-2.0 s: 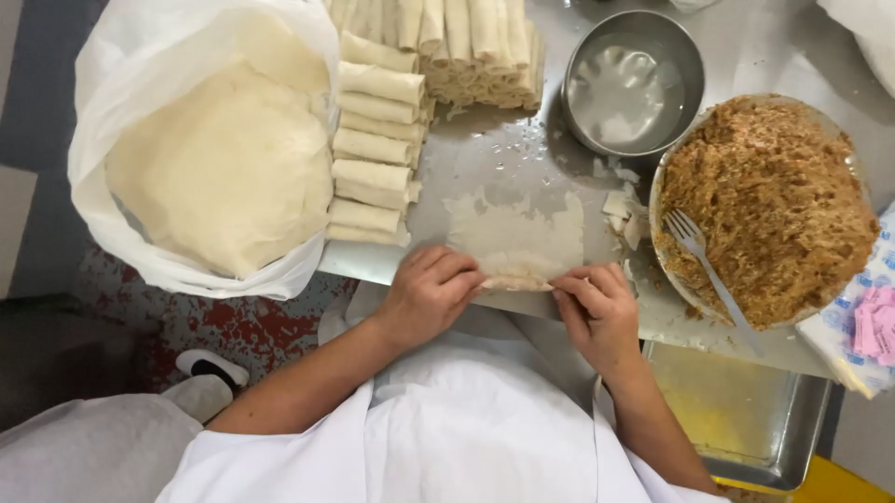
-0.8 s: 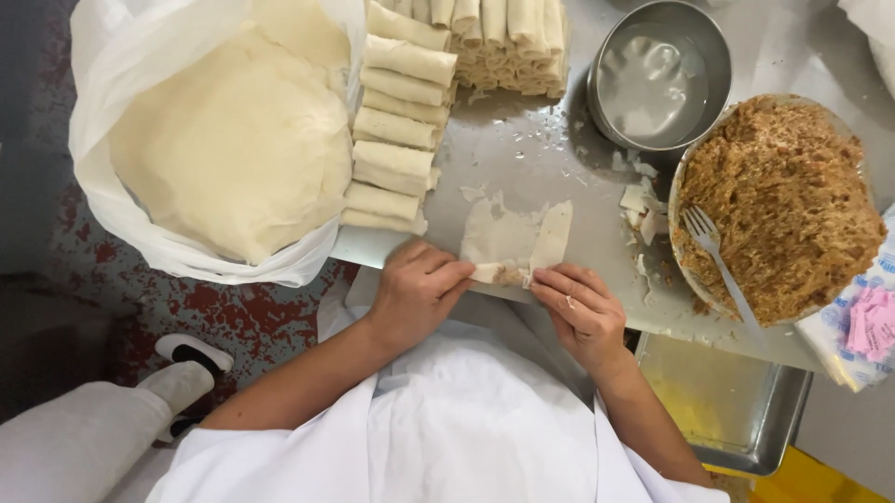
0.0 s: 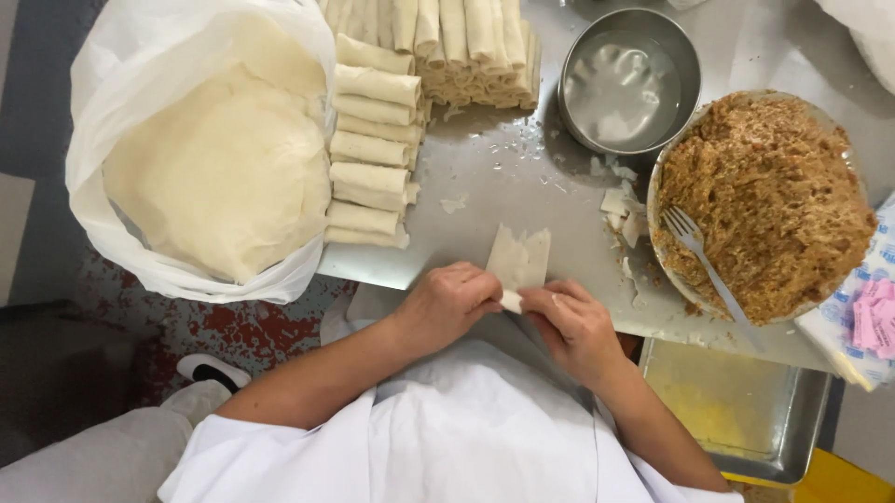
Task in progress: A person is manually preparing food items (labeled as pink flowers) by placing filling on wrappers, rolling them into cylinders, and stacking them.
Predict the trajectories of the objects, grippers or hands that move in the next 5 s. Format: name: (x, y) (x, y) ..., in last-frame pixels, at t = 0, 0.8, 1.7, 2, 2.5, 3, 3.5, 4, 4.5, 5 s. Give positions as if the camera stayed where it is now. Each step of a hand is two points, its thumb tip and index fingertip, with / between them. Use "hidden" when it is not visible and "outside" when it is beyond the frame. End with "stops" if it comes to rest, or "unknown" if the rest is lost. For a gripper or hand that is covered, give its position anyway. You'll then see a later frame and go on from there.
spring roll wrapper: (516, 272) (515, 257) (513, 245) (446, 256) (369, 94) (369, 86) stops
spring roll wrapper: hidden hidden hidden hidden hidden (326, 197) (540, 236) (518, 262) (504, 264) (511, 265)
left hand: (503, 304)/(497, 299) (507, 248)/(513, 233) (504, 257)/(515, 225) (455, 274)/(442, 246) (278, 208)/(267, 208) (227, 187)/(236, 174) (460, 233)/(464, 229) (476, 309)/(493, 289) (474, 305)/(491, 278) (472, 307)/(492, 279)
right hand: (533, 307)/(520, 304) (524, 268)/(528, 252) (539, 240)/(525, 222) (473, 264)/(453, 248) (379, 151)/(378, 153) (435, 220)/(405, 179) (591, 250)/(607, 230) (566, 115)/(603, 101) (500, 258)/(510, 193) (731, 317)/(747, 313)

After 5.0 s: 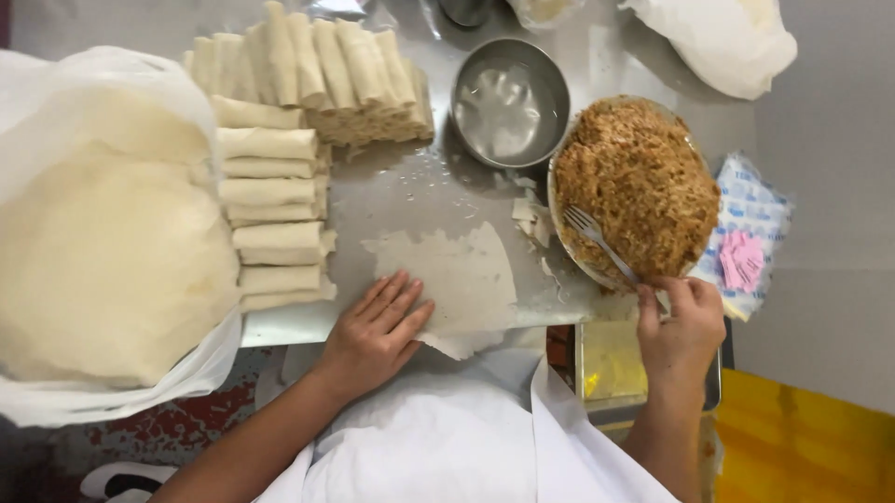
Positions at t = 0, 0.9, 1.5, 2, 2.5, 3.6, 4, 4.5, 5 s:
metal fork: (606, 247) (643, 250) (631, 275) (503, 309) (577, 309) (618, 258) stops
left hand: (421, 335)/(435, 305) (425, 326)/(435, 302) (427, 333)/(437, 306) (430, 336)/(428, 336) (424, 325)/(417, 341) (426, 318)/(424, 313) (427, 312)/(407, 315) (428, 325)/(410, 317) (450, 320)/(452, 313)
right hand: (642, 288)/(653, 282) (717, 287)/(673, 262) (665, 308)/(653, 294) (539, 311)/(532, 312) (610, 314)/(607, 310) (494, 305)/(491, 305) (500, 310)/(503, 303) (480, 323)/(466, 321) (476, 329)/(462, 334)

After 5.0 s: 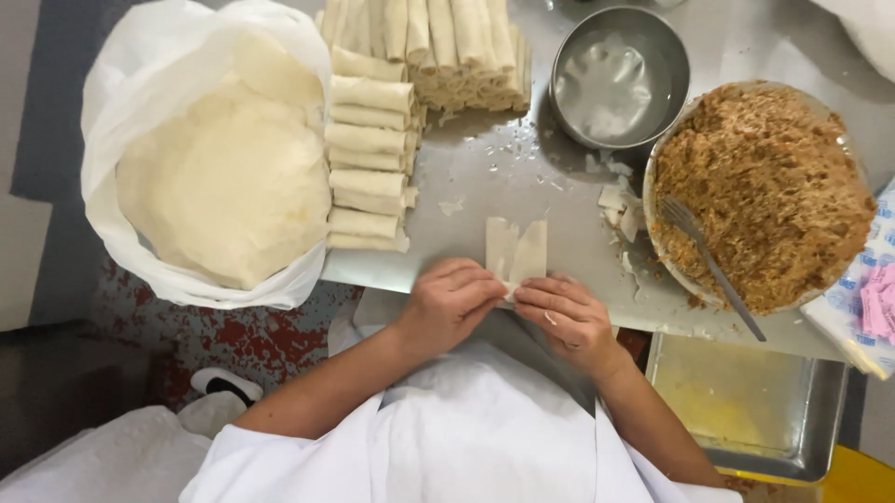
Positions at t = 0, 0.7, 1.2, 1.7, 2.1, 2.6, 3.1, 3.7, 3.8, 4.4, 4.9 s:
spring roll wrapper: (515, 261) (517, 258) (515, 251) (512, 232) (514, 219) (422, 224) (355, 127) (351, 120) stops
spring roll wrapper: hidden hidden hidden hidden hidden hidden hidden (239, 192) (366, 247) (524, 247) (520, 258)
left hand: (505, 295)/(508, 289) (505, 275)/(499, 270) (505, 252)/(503, 244) (501, 234)/(500, 226) (504, 233)/(504, 210) (425, 252)/(401, 194) (305, 229)/(295, 231) (153, 195)/(154, 170) (322, 225)/(340, 201) (563, 332)/(567, 311) (476, 304)/(502, 273)
right hand: (529, 308)/(514, 311) (538, 284)/(529, 277) (533, 250)/(526, 242) (522, 235)/(526, 218) (532, 217)/(525, 199) (445, 232)/(424, 213) (375, 155)/(374, 141) (477, 232)/(471, 214) (468, 250)/(475, 182) (620, 200)/(591, 190) (551, 204)/(552, 173)

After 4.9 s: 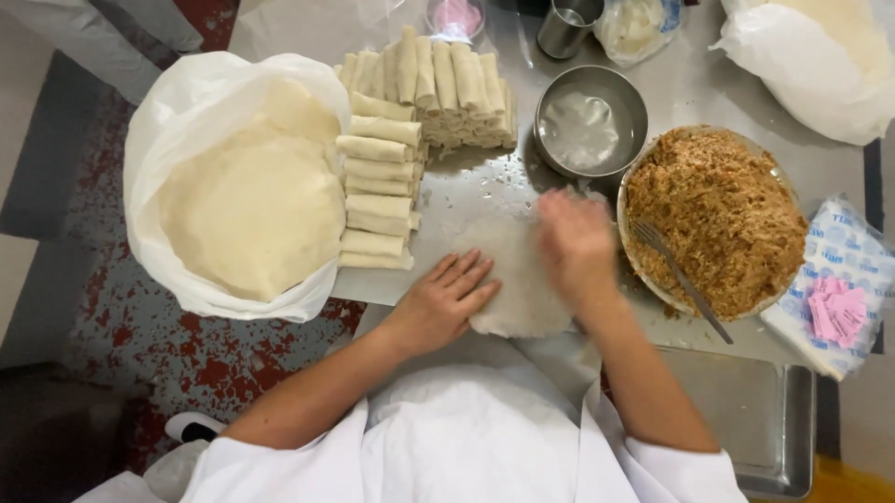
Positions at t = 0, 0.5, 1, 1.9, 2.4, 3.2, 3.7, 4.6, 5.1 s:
metal fork: (680, 277) (680, 277) (666, 269) (687, 253) (675, 290) (563, 312) (680, 257) stops
left hand: (477, 318)/(501, 288) (485, 315)/(499, 287) (482, 314)/(499, 288) (495, 317)/(503, 284) (480, 326)/(501, 287) (488, 310)/(481, 322) (497, 267)/(491, 271) (488, 289)/(475, 287) (489, 284)/(477, 278)
right hand: (542, 225)/(541, 199) (526, 253)/(533, 212) (690, 316)/(692, 307) (727, 285)/(708, 269) (699, 322)/(693, 308) (619, 322)/(612, 316) (624, 267)/(625, 276) (548, 291)/(575, 300) (523, 295)/(526, 290)

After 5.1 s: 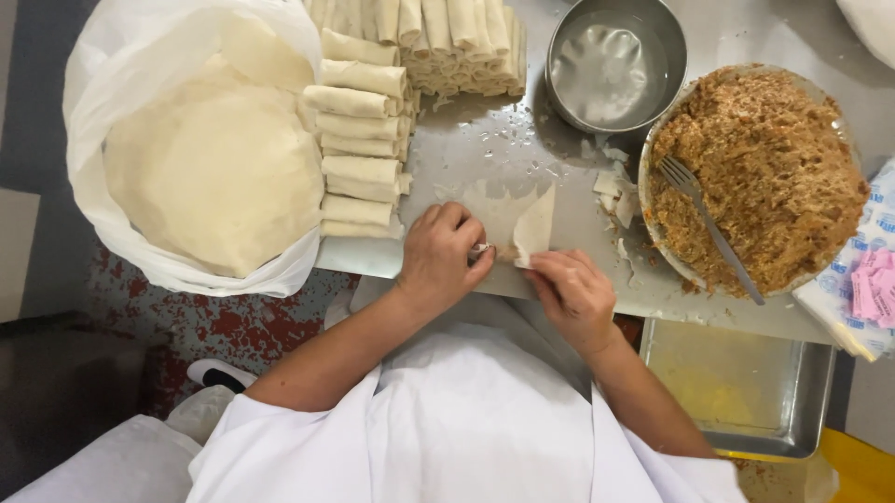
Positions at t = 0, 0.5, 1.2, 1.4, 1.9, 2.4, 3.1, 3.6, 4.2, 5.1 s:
spring roll wrapper: (512, 229) (517, 223) (522, 257) (525, 251) (521, 242) (526, 227) (512, 239) (409, 200) (344, 77) (342, 74)
left hand: (488, 252)/(475, 246) (493, 252)/(501, 249) (504, 276)/(502, 273) (513, 255)/(506, 251) (515, 234)/(514, 223) (513, 222)/(512, 213) (506, 260)/(509, 221) (415, 222)/(405, 180) (291, 223)/(273, 222) (263, 228)/(260, 218)
right hand: (524, 267)/(528, 262) (524, 261)/(515, 255) (537, 283)/(527, 282) (533, 279)/(532, 273) (542, 241)/(540, 234) (532, 236)/(539, 221) (538, 229)/(519, 221) (419, 233)/(400, 216) (376, 103)/(372, 96) (473, 268)/(463, 269)

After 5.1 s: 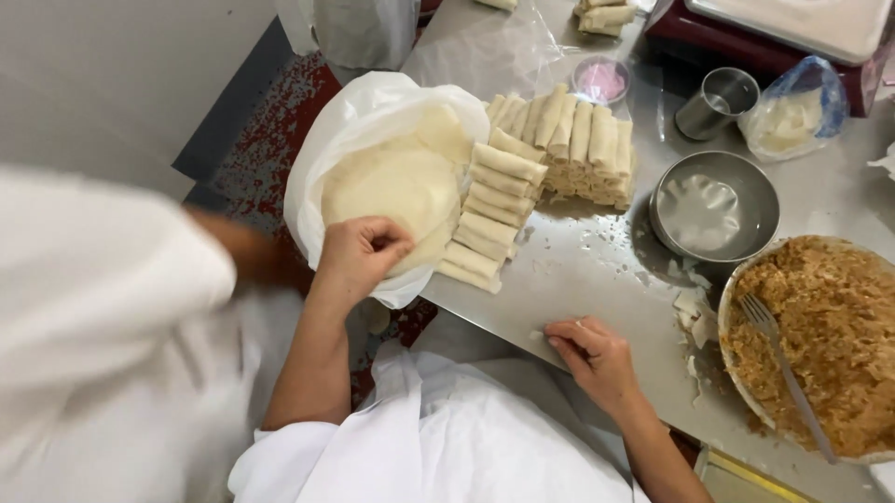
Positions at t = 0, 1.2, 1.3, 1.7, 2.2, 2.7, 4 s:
spring roll wrapper: (399, 210) (600, 323) (600, 325) (581, 319) (591, 325) stops
left hand: (411, 248)/(412, 239) (546, 387)/(609, 349) (554, 353)/(587, 335) (550, 347)/(556, 343) (551, 358)/(562, 337) (548, 363)/(569, 342) (559, 356)/(573, 340)
right hand: (555, 335)/(546, 332) (660, 231)/(684, 226) (666, 247)/(683, 228) (581, 313)/(600, 268) (837, 440)/(844, 442) (796, 404)/(821, 399) outside

